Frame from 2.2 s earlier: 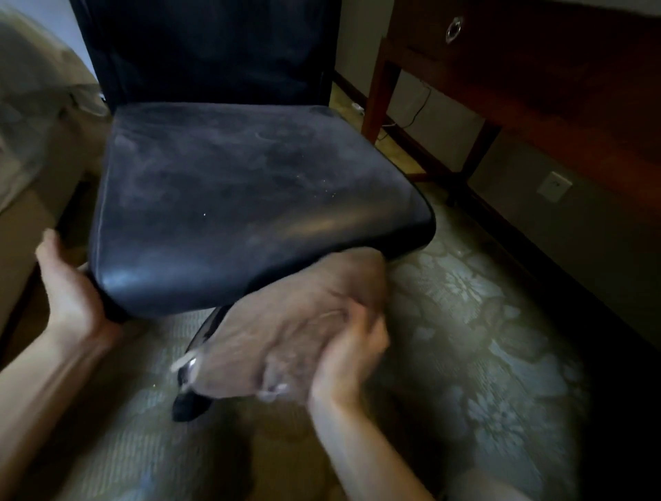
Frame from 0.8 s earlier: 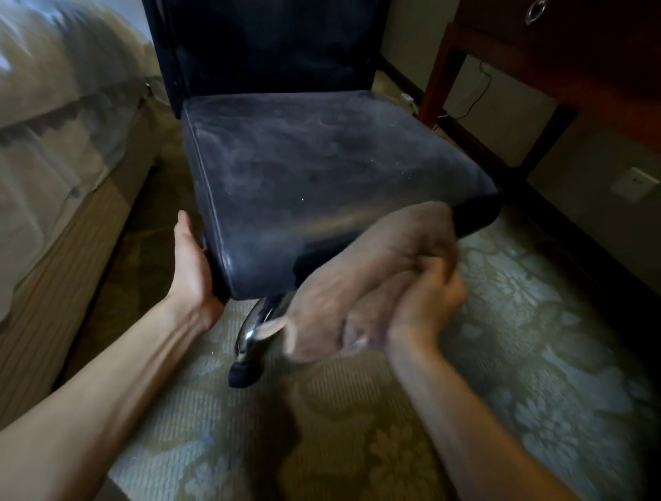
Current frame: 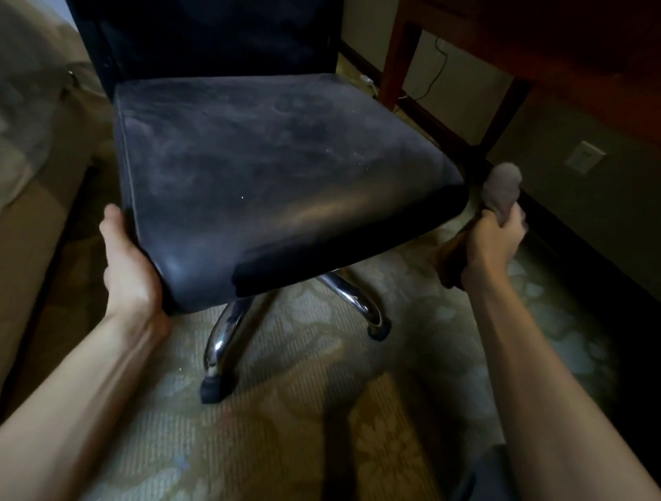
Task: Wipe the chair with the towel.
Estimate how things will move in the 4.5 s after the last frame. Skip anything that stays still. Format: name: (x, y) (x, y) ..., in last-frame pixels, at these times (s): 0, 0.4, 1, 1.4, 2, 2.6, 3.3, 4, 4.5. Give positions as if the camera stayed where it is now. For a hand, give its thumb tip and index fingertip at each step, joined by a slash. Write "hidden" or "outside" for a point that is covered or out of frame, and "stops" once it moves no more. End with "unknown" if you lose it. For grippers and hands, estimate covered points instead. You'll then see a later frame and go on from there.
brown towel: (496, 201) (417, 223) (435, 257) (408, 242) (369, 256) (417, 258) (422, 268) (450, 213) (369, 208)
black leather swivel chair: (274, 150) (266, 149) (260, 153) (255, 149) (241, 155) (237, 146) (233, 153) (218, 143) (206, 150)
left hand: (115, 199)/(159, 211) (120, 212)/(170, 210) (137, 222)/(193, 216) (187, 234)/(239, 233) (274, 246)/(334, 253) (173, 201)/(235, 218) (237, 225)/(263, 228) (7, 218)/(85, 220) (75, 230)/(121, 215)
right hand: (491, 213)/(506, 196) (377, 235)/(394, 197) (493, 247)/(489, 228) (421, 212)/(432, 213) (340, 285)/(339, 243) (425, 247)/(423, 220) (433, 256)/(444, 230) (418, 212)/(448, 185) (310, 227)/(332, 186)

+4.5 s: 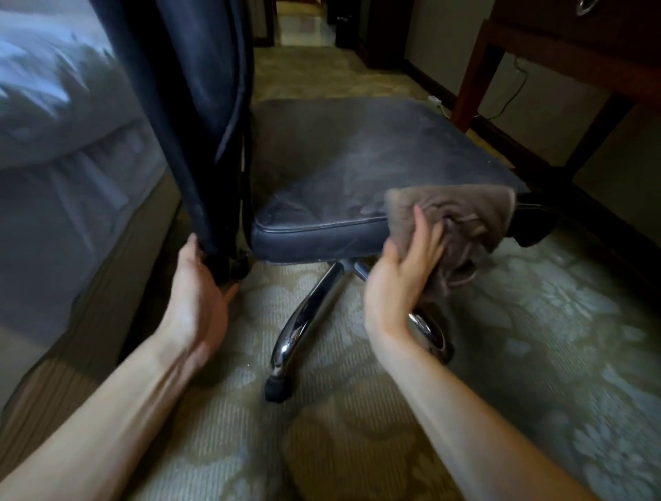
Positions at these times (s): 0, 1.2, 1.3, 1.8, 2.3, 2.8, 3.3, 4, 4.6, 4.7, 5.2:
brown towel: (452, 229) (514, 234) (493, 245) (372, 237) (332, 245) (310, 254) (280, 170) hidden outside (214, 0) outside
black leather swivel chair: (305, 170) (294, 166) (293, 168) (296, 159) (295, 152) (289, 149) (274, 109) outside outside outside outside
left hand: (202, 234)/(233, 223) (187, 237)/(197, 239) (189, 241)/(196, 244) (216, 267)/(235, 267) (203, 243)/(235, 252) (210, 248)/(241, 259) (244, 272)/(285, 287) unknown
right hand: (391, 244)/(416, 206) (510, 239)/(541, 207) (461, 244)/(483, 209) (300, 265)/(315, 225) (298, 313)/(274, 280) (299, 315)/(271, 285) (302, 153)/(323, 68) unknown

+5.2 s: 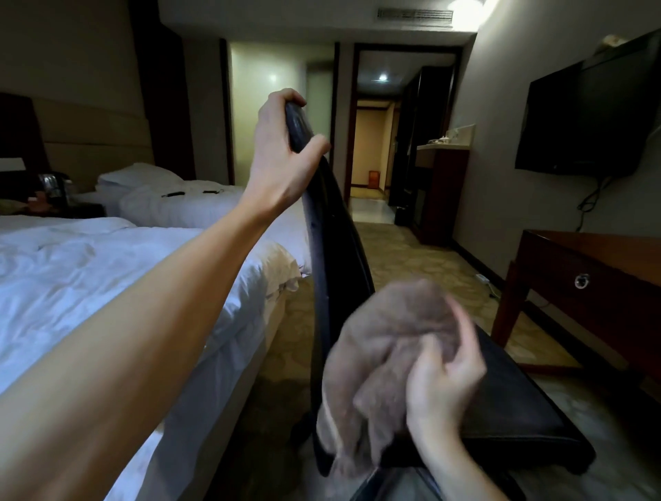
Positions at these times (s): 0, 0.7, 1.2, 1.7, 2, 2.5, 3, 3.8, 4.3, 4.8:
brown towel: (382, 362) (370, 402) (383, 317) hidden hidden hidden hidden (392, 266) (373, 261) (362, 288)
black leather swivel chair: (346, 294) (372, 338) (383, 328) hidden hidden hidden hidden (362, 374) (364, 379) (354, 355)
left hand: (319, 142)/(305, 107) (362, 132)/(336, 111) (387, 149)/(356, 97) unknown
right hand: (425, 335)/(443, 291) (368, 423)/(386, 383) (375, 320)/(424, 273) unknown

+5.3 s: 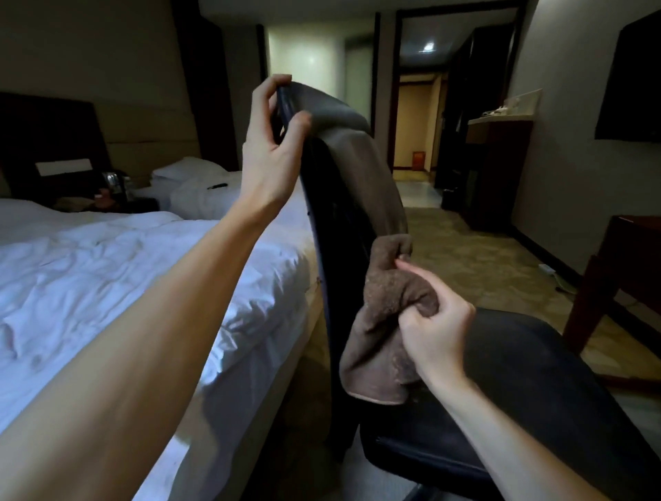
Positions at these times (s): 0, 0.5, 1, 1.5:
brown towel: (382, 320) (410, 282) (344, 158) (413, 164)
black leather swivel chair: (356, 300) (368, 273) (365, 264) (380, 239)
left hand: (304, 119)/(290, 86) (299, 127)/(288, 113) (292, 116)/(279, 104) (301, 124)/(296, 131)
right hand: (412, 309)/(398, 258) (433, 272)/(430, 237) (342, 147)/(346, 127) (437, 151)/(432, 134)

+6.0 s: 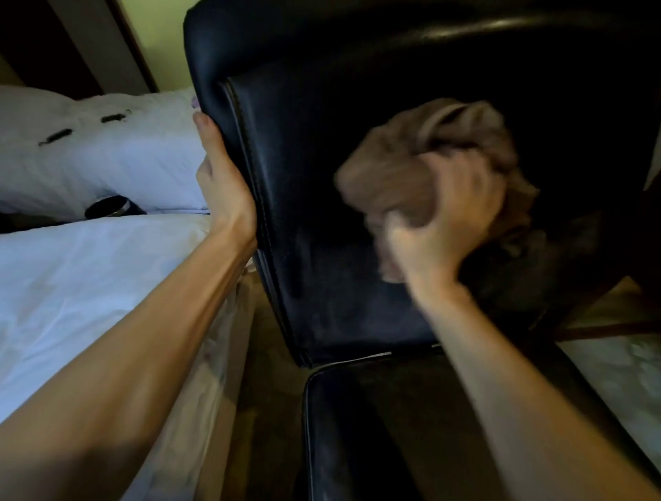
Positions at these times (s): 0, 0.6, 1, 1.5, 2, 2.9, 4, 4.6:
brown towel: (423, 176) (407, 109) (372, 222) (405, 290) (383, 230) (342, 272) (320, 318) (346, 359)
black leather swivel chair: (423, 279) (438, 289) (446, 282) (460, 241) (450, 277) (427, 275) (413, 290) (407, 298)
left hand: (201, 117)/(247, 131) (255, 109)/(295, 135) (274, 122)/(302, 138) (285, 120)/(303, 127) (302, 209)/(336, 217) (278, 226)/(303, 243) (249, 237)/(283, 245) (258, 230)/(289, 239)
right hand: (416, 214)/(447, 163) (381, 143)/(404, 67) (350, 266)/(339, 231) (382, 304)/(369, 299) (356, 260)/(355, 234) (311, 302)/(303, 274) (299, 333)/(277, 317) (338, 395)/(320, 363)

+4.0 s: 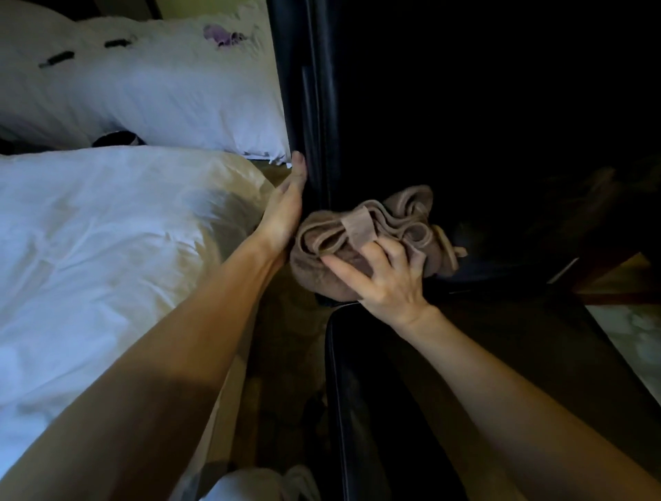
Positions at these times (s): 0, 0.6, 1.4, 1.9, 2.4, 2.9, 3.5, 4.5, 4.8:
brown towel: (367, 243) (376, 294) (387, 308) (613, 119) (474, 244) (472, 288) (443, 299) (464, 297) (420, 287)
black leather swivel chair: (465, 222) (454, 231) (475, 234) (481, 252) (484, 213) (497, 222) (491, 224) (504, 235) (508, 223)
left hand: (301, 154)/(329, 170) (311, 146)/(333, 166) (304, 158)/(337, 179) (369, 199)/(306, 187) (384, 195)/(319, 180) (400, 187)/(337, 167) (390, 187)/(337, 168) (412, 181)/(359, 164) (409, 179)/(360, 162)
right hand: (343, 257)/(326, 238) (366, 326)/(350, 296) (400, 299)/(382, 284) (575, 182)/(630, 85) (440, 270)/(446, 243) (449, 298)/(440, 286) (420, 295)/(429, 287) (447, 291)/(449, 276) (414, 294)/(409, 273)

